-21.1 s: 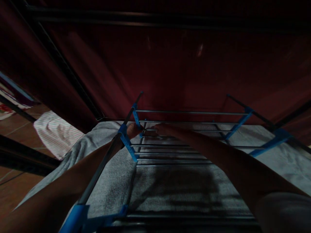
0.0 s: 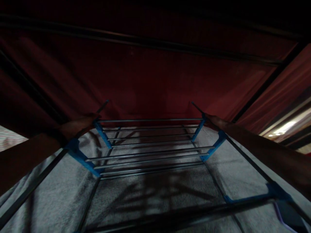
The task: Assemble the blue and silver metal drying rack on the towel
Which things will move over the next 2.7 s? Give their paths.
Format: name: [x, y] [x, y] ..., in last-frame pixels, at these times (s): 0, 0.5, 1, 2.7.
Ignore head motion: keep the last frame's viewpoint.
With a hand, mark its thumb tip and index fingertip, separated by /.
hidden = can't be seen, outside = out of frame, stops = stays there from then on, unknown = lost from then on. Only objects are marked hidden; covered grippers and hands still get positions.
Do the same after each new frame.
blue and silver metal drying rack: [155, 163] [154, 165] [158, 170] hidden
right hand: [204, 115]/[203, 118] [206, 119]/[205, 114] [193, 170]/[189, 169] unknown

